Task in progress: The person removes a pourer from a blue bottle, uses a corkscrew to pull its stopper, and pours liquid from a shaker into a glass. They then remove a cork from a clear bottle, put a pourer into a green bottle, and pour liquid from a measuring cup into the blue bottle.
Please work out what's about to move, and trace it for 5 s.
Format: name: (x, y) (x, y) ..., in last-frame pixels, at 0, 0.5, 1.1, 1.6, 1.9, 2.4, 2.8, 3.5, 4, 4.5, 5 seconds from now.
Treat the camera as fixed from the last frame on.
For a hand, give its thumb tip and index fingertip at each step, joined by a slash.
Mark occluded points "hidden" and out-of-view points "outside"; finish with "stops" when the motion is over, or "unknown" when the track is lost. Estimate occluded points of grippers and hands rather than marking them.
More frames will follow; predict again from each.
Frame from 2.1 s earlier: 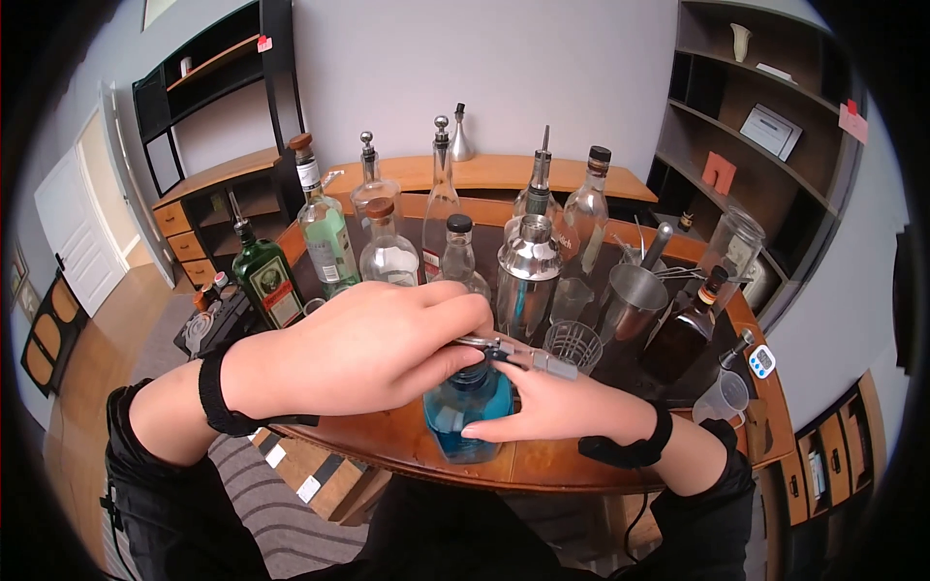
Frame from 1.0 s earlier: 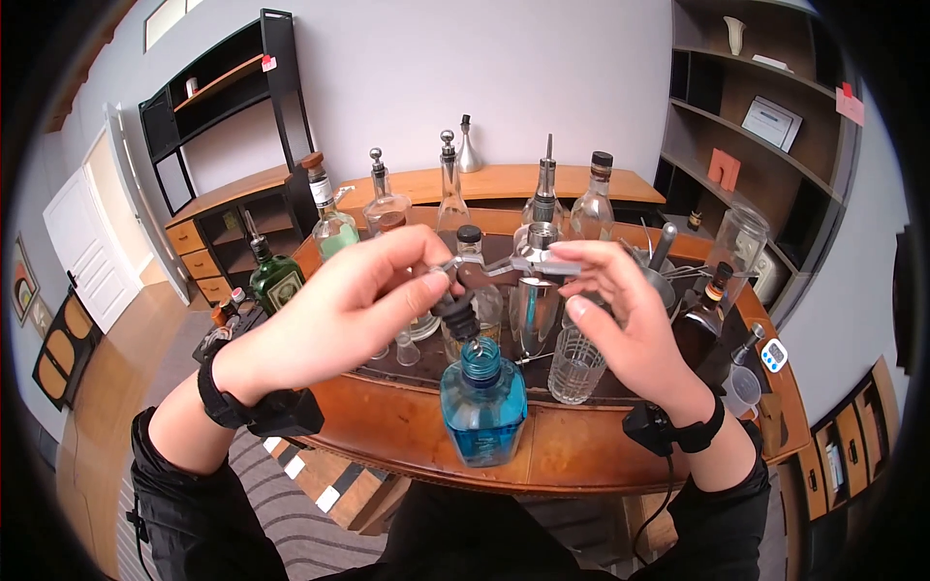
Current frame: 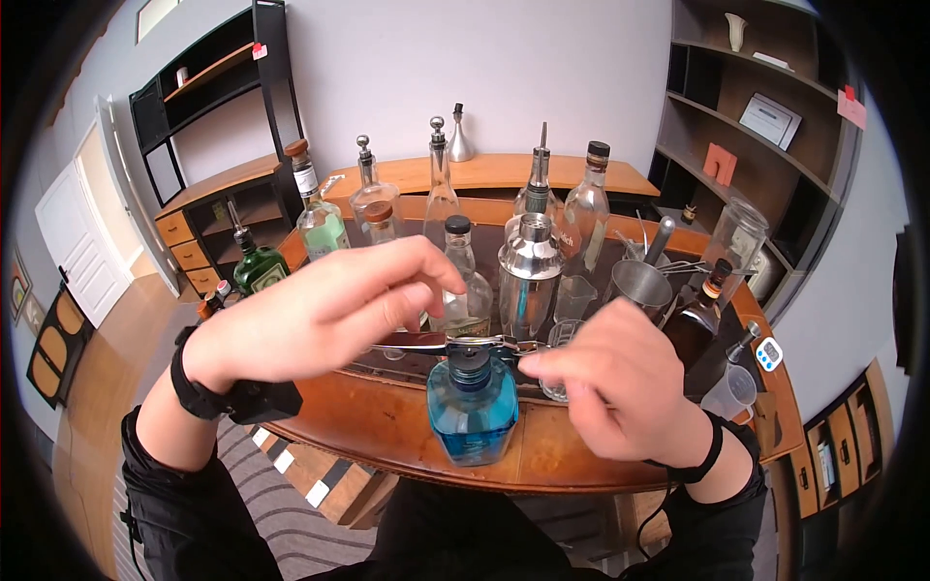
metal corkscrew: (465, 346) (482, 382) (452, 348) (461, 384) (462, 385) (466, 320) (456, 320) (459, 373) (489, 388) (487, 335) (445, 344)
left hand: (425, 312)/(453, 296) (405, 375)/(442, 343) (413, 380)/(437, 336) (450, 390)/(472, 322) (466, 393)/(472, 334) (477, 371)/(468, 328) (477, 371)/(467, 318) (472, 366)/(464, 326) (475, 381)/(464, 341) stops
right hand: (569, 381)/(531, 358) (478, 361)/(484, 304) (513, 350)/(485, 332) (477, 362)/(494, 333) (452, 391)/(481, 338) (482, 338)/(477, 310) (479, 331)/(474, 310) (479, 348)/(468, 338) (468, 396)/(499, 370) (495, 348)/(467, 291) (478, 345)/(420, 327)

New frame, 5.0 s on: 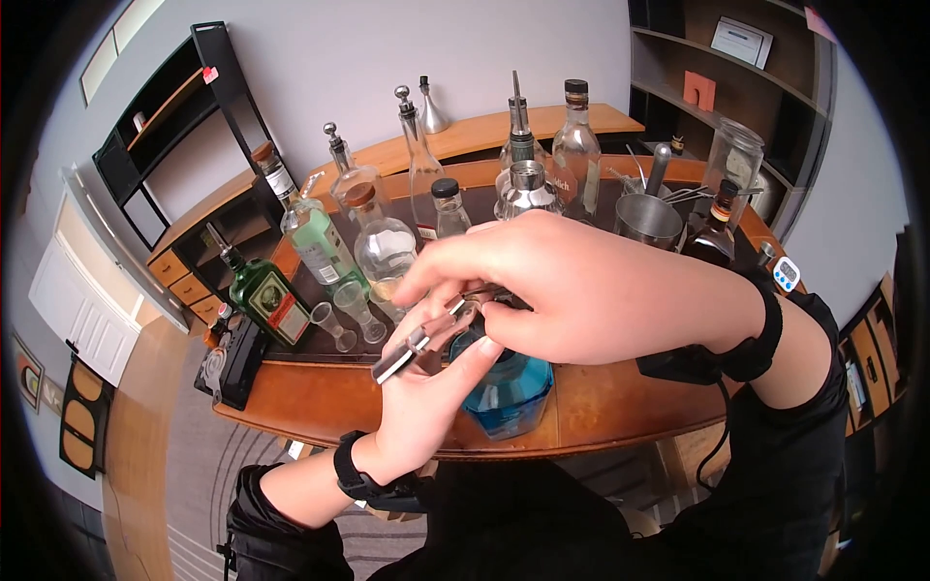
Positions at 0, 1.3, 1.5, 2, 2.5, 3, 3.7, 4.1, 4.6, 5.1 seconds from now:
metal corkscrew: (453, 315) (434, 320) (446, 306) (471, 269) (563, 315) (482, 261) (439, 323) (522, 282) (485, 281) (500, 292)
black rubber stopper: (487, 320) (501, 329) (499, 325) (496, 316) (499, 321) (504, 316) hidden hidden (506, 316) (506, 326)
left hand: (492, 343)/(475, 306) (504, 353)/(492, 300) (504, 356)/(487, 299) (500, 347)/(487, 299) (504, 351)/(490, 299) (508, 345)/(497, 299) (510, 364)/(492, 307) (508, 355)/(498, 301) stops
right hand: (490, 309)/(421, 302) (405, 291)/(442, 292) (476, 325)/(488, 300) (538, 359)/(578, 311) (428, 304)/(453, 310) (574, 328)/(630, 308) (450, 349)/(511, 321) (437, 469)/(473, 400) (559, 261)/(621, 279) (335, 316)/(478, 310)

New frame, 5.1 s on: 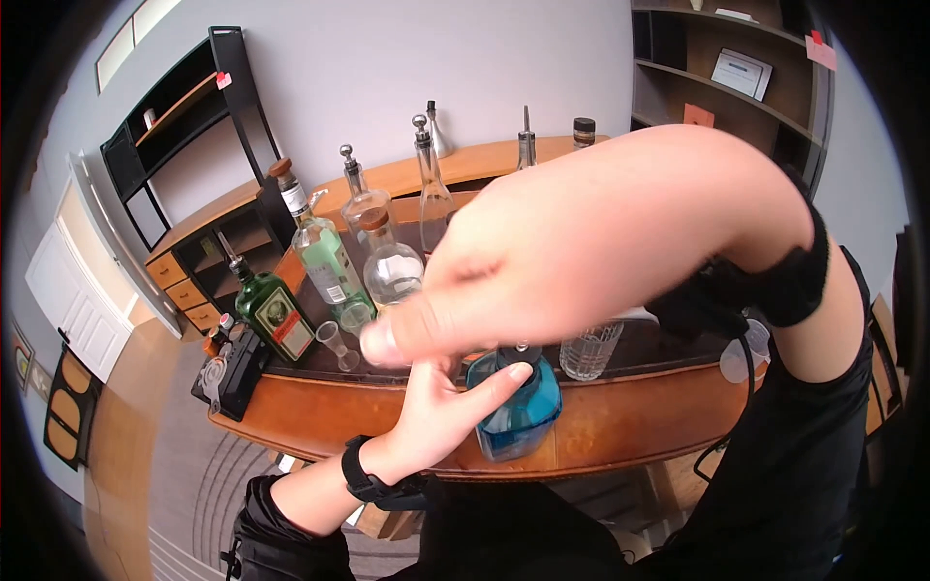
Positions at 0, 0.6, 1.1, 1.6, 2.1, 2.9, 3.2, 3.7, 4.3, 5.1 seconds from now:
metal corkscrew: (519, 322) (532, 333) (439, 340) (508, 382) (488, 269) (703, 237) (683, 290) (699, 453) (708, 476) (715, 494)
left hand: (524, 373)/(511, 328) (521, 375)/(511, 331) (527, 378)/(515, 327) (516, 379)/(502, 329) (520, 368)/(508, 329) (514, 375)/(499, 323) (587, 465)/(604, 423) (648, 468)/(627, 455) (656, 507)/(638, 475) (643, 495)/(643, 477)
right hand: (391, 338)/(505, 338) (589, 272)/(622, 294) (486, 345)/(515, 329) (491, 431)/(487, 383) (569, 291)/(552, 287) (725, 260)/(723, 273) (702, 317)/(713, 311) (687, 462)/(705, 438) (676, 509)/(710, 456) (660, 555)/(635, 519)

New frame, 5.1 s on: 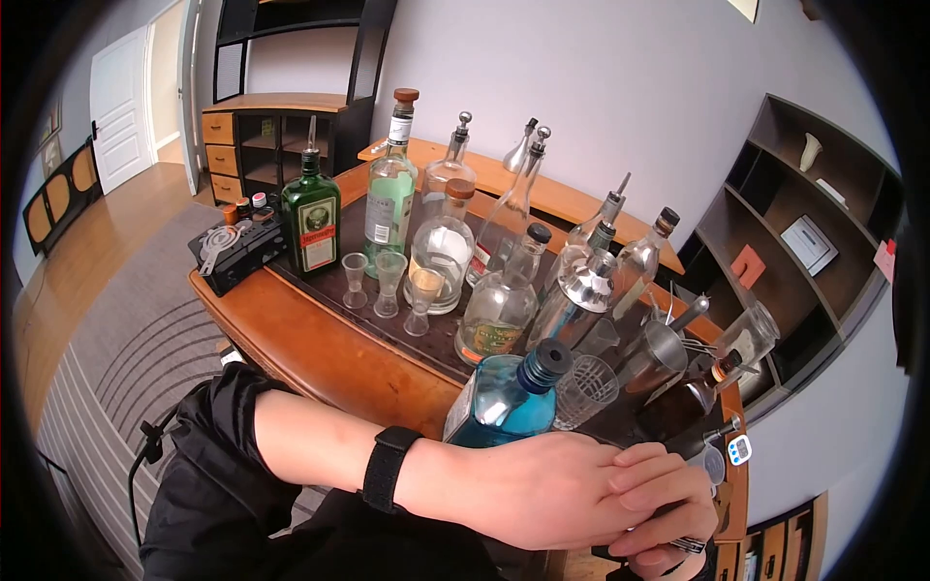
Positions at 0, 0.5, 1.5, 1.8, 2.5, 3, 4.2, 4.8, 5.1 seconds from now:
blue glass bottle: (501, 401) (501, 401) (501, 401) (501, 401) (506, 406) (483, 397) (395, 334) stops
metal corkscrew: (683, 543) (656, 501) (722, 505) (630, 463) (625, 445) hidden (627, 454) stops
black rubber stopper: (551, 357) (551, 357) (551, 357) (551, 357) (547, 357) (510, 337) (398, 251) stops
metal pourer spout: (525, 371) (525, 371) (525, 371) (525, 371) (525, 371) (525, 371) (525, 371) (525, 371) (502, 370)
left hand: (613, 531)/(622, 514) (600, 530)/(638, 477) (557, 512)/(607, 496) (502, 435)/(532, 331) (502, 443)/(531, 329) (485, 436)/(507, 325) (397, 351)/(379, 261) (391, 352)/(386, 279) (392, 355)/(384, 274)
right hand: (633, 578)/(613, 544) (702, 562)/(667, 532) (697, 498)/(692, 491) (623, 468)/(632, 463) (625, 457)/(637, 444) (609, 436)/(616, 431) (551, 456)/(561, 451) (538, 391)/(541, 381) (528, 385)/(526, 375)

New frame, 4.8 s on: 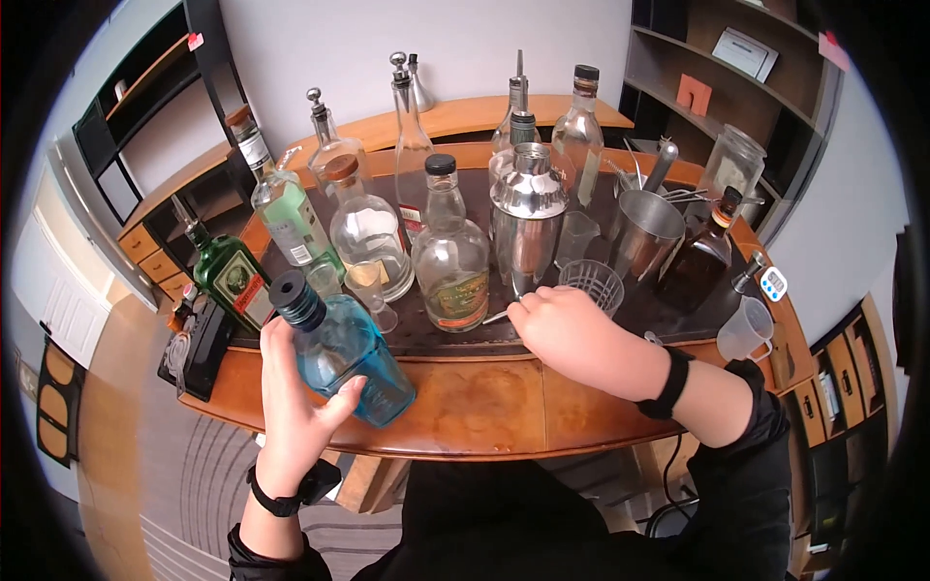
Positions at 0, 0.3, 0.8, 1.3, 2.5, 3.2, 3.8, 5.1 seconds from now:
metal pourer spout: (497, 317) (496, 319) (503, 319) (436, 44) (294, 256) (269, 277) (261, 270) (274, 259)
left hand: (352, 382)/(301, 316) (354, 385)/(294, 314) (354, 385)/(290, 314) (352, 387)/(288, 314) (355, 387)/(289, 312) (353, 390)/(287, 318) (288, 381)/(237, 309) (308, 349)/(273, 289)
right hand: (533, 332)/(530, 321) (523, 325)/(515, 315) (515, 322)/(510, 315) (301, 135)/(305, 116) (262, 287)/(289, 271) (263, 302)/(282, 287) (305, 276)/(301, 260) (346, 295)/(319, 280)

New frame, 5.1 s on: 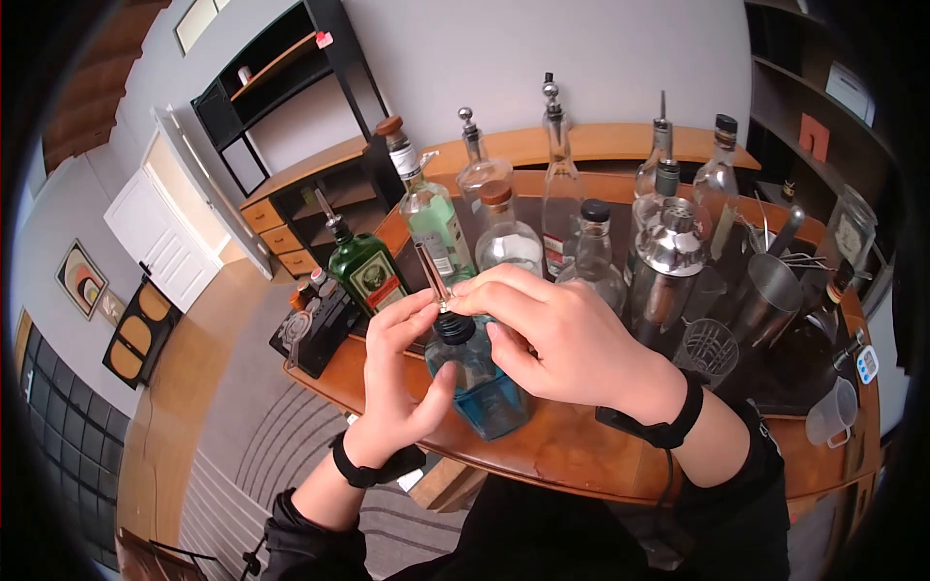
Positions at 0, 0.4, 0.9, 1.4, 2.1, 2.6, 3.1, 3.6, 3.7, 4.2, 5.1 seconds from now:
blue glass bottle: (480, 386) (490, 386) (659, 394) (667, 400) stops
black rubber stopper: (452, 318) (455, 313) (651, 348) (678, 344) (669, 342) (665, 339) (661, 330) (666, 337) (664, 336) hidden hidden
metal pourer spout: (436, 283) (448, 284) (670, 314) (702, 309) (695, 309) (691, 305) (688, 295) (692, 300) (691, 298) (682, 293) (689, 304)
left hand: (448, 366)/(428, 309) (481, 334)/(484, 303) (680, 373)/(683, 327) (680, 347)/(684, 286) (665, 349)/(663, 320) (663, 349)/(670, 330) (658, 331)/(668, 317) (662, 333)/(681, 320) (657, 329)/(677, 318) (652, 330)/(661, 312) (648, 324)/(678, 323)
right hand: (502, 329)/(480, 314) (643, 334)/(631, 318) (734, 322)/(722, 285) (719, 325)/(719, 307) (715, 360)/(718, 323) (707, 351)/(712, 319) (702, 339)/(713, 317) (702, 349)/(716, 321) (701, 347)/(719, 321) (694, 345)/(717, 317) (698, 355)/(719, 324)

